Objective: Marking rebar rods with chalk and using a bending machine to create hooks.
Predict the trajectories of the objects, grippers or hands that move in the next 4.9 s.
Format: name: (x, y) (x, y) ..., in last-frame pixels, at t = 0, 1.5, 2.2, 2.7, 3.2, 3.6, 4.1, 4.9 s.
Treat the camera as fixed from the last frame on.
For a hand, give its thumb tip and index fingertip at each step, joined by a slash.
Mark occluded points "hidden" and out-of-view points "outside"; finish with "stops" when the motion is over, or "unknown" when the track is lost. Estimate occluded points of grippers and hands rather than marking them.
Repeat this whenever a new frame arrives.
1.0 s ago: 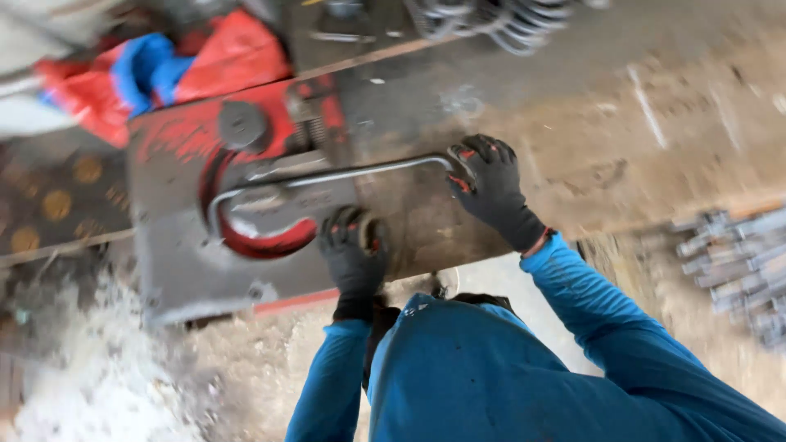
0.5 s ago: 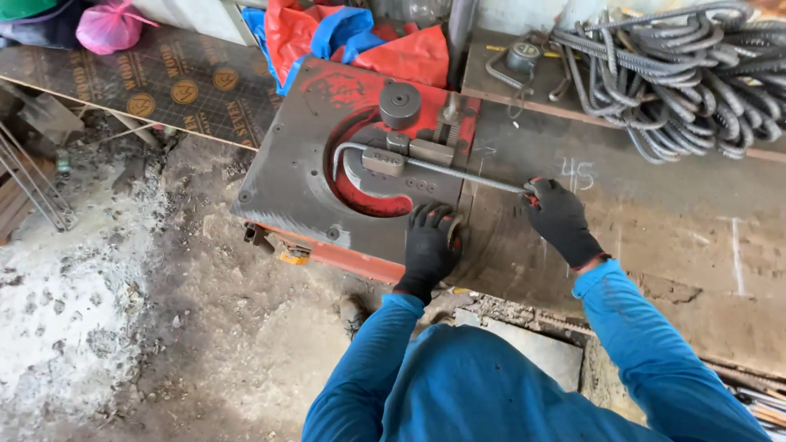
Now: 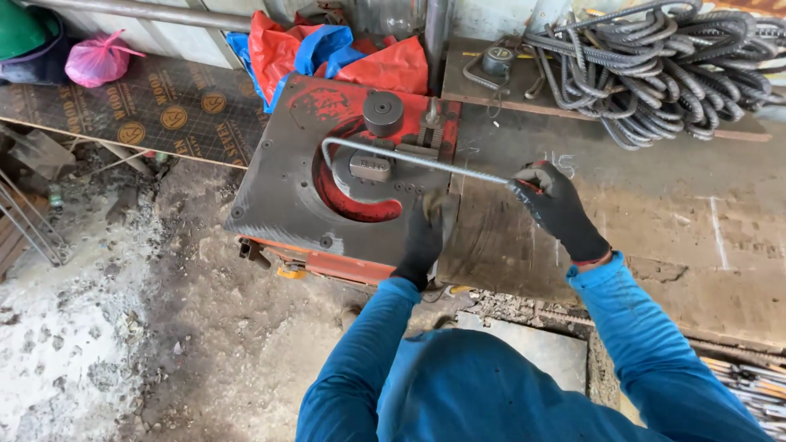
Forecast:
rebar rod with hooked ends: (424, 161) (420, 157) (410, 224) (386, 255) (377, 255) (386, 245) (386, 241) (377, 250)
left hand: (434, 210)/(431, 199) (452, 195)/(456, 188) (409, 265)/(402, 278) (395, 289)/(395, 301) (397, 287)/(397, 296) (406, 281)/(410, 294) (403, 273)/(412, 287) (363, 278)/(367, 275)
right hand: (512, 183)/(519, 177) (493, 267)/(471, 258) (376, 303)/(370, 310) (351, 314)/(337, 340) (340, 318)/(336, 324) (351, 325)/(350, 326) (360, 330)/(351, 330) (335, 332)/(334, 335)

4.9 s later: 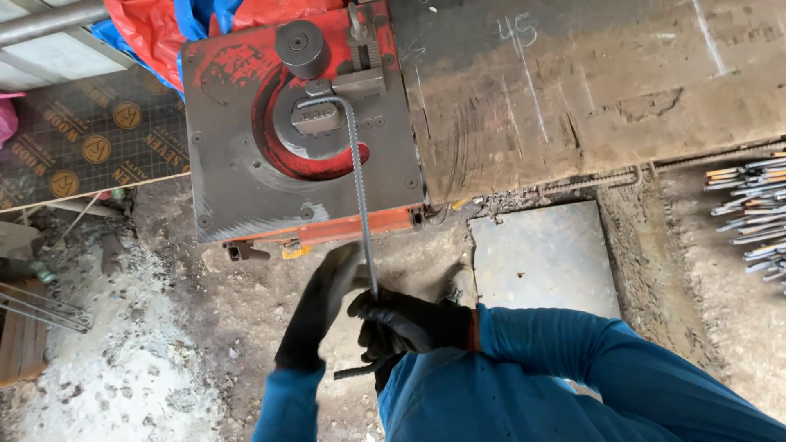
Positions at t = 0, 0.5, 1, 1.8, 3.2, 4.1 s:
rebar rod with hooked ends: (364, 215) (359, 212) (364, 217) (360, 204) (381, 204) (384, 211)
left hand: (360, 252)/(363, 244) (350, 322)/(370, 306) (387, 356)/(381, 361) (401, 331)/(385, 358) (432, 327)/(434, 353) (430, 327)/(430, 358)
right hand: (357, 311)/(357, 312) (361, 308)/(354, 319) (363, 245)/(338, 259) (354, 244)/(355, 268) (375, 248)/(379, 272) (381, 245)/(379, 272)

